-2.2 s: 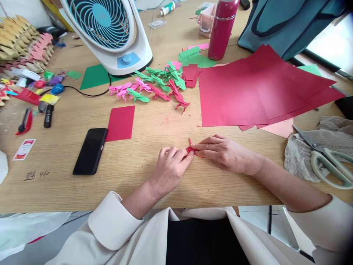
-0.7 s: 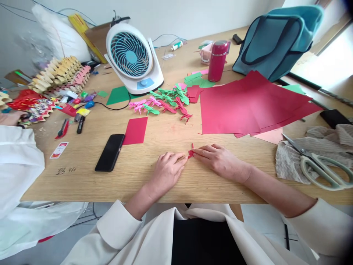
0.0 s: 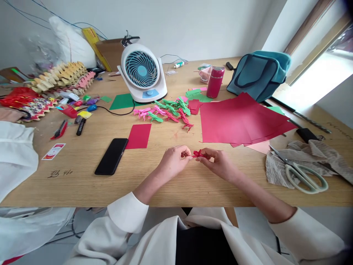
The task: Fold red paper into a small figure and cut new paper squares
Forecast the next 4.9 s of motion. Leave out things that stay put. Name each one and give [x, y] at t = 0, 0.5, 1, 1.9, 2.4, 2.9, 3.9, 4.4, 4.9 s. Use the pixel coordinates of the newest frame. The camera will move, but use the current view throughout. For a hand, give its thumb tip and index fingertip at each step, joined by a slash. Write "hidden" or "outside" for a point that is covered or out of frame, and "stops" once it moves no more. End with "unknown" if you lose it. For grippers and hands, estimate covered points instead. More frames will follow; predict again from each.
small folded red paper figure: [199, 155] [187, 140] [187, 143] [185, 142] [183, 143] stops
left hand: [191, 157]/[190, 159] [184, 140]/[183, 143] [184, 144]/[185, 147] [188, 143]/[189, 143] [185, 141]/[185, 142] [187, 143]/[185, 146] [186, 143]/[184, 147] [184, 144]/[181, 149] [186, 144]/[185, 148]
right hand: [198, 157]/[198, 160] [183, 142]/[187, 145] [185, 144]/[188, 149] [185, 143]/[187, 148] [185, 143]/[186, 147] [184, 145]/[185, 150] [183, 145]/[184, 151] [187, 142]/[186, 142] [187, 142]/[188, 142]

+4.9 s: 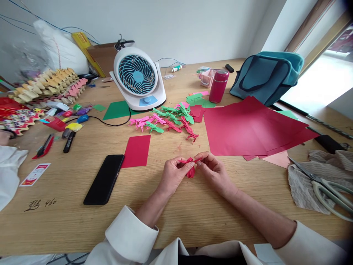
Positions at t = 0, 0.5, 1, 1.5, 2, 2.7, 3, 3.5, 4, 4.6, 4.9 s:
left hand: [196, 163]/[193, 166] [195, 160]/[194, 169] [192, 164]/[194, 167] [189, 167]/[192, 170] [192, 165]/[194, 166] [195, 163]/[195, 167] [197, 163]/[196, 167] [197, 166]/[197, 168] [199, 168]/[197, 168] [197, 166]/[196, 169] [196, 166]/[194, 169]
right hand: [198, 162]/[197, 160] [198, 160]/[199, 162] [200, 166]/[198, 167] [200, 167]/[198, 169] [201, 168]/[199, 169] [196, 165]/[196, 165] [196, 163]/[197, 166] [197, 163]/[197, 164] [197, 164]/[199, 164] [196, 164]/[198, 166] [198, 163]/[197, 166]

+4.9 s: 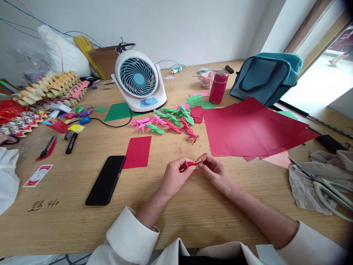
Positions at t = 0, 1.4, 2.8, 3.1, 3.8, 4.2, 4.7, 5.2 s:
small folded red paper figure: [191, 165] [194, 168] [193, 168] [194, 169] [192, 168] [196, 168] [193, 169] [195, 171]

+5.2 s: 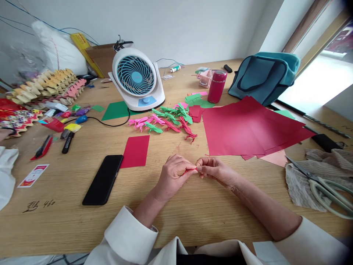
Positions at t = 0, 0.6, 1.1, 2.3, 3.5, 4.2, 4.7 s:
small folded red paper figure: [192, 170] [196, 170] [195, 170] [187, 167] [188, 168] [185, 170] [190, 167]
left hand: [197, 170]/[197, 170] [197, 171]/[198, 171] [198, 170]/[198, 170] [194, 165]/[193, 168] [195, 167]/[194, 169] [192, 165]/[191, 169] [195, 167]/[194, 170]

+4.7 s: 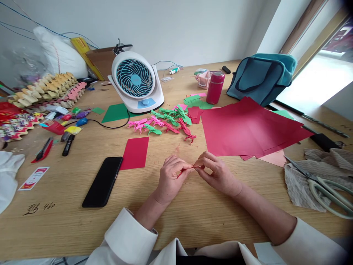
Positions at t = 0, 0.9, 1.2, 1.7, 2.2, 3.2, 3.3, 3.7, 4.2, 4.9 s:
small folded red paper figure: [189, 169] [182, 170] [184, 169] [193, 167] [196, 171] [191, 165] [190, 165] [190, 166] [190, 169] [191, 174]
left hand: [194, 168]/[193, 171] [190, 165]/[190, 170] [194, 167]/[194, 169] [190, 168]/[192, 151] [192, 172]/[197, 169] [189, 165]/[187, 153] [188, 164]/[187, 153] [189, 165]/[192, 160] [191, 163]/[191, 161] [195, 167]/[192, 165]
right hand: [198, 169]/[194, 170] [197, 167]/[194, 166] [190, 171]/[191, 174] [195, 165]/[196, 170] [198, 170]/[195, 169] [192, 167]/[193, 169] [191, 167]/[192, 171] [190, 168]/[190, 173] [193, 164]/[194, 167] [194, 164]/[193, 164]

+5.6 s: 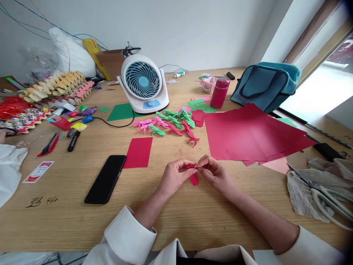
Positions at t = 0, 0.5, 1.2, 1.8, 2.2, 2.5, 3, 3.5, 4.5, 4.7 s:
left hand: [199, 170]/[197, 166] [197, 168]/[196, 171] [195, 170]/[198, 171] [197, 171]/[197, 173] [199, 172]/[199, 173] [199, 173]/[199, 174] [200, 173]/[200, 174] [200, 174]/[199, 174] [198, 171]/[196, 173] [197, 169]/[195, 171]

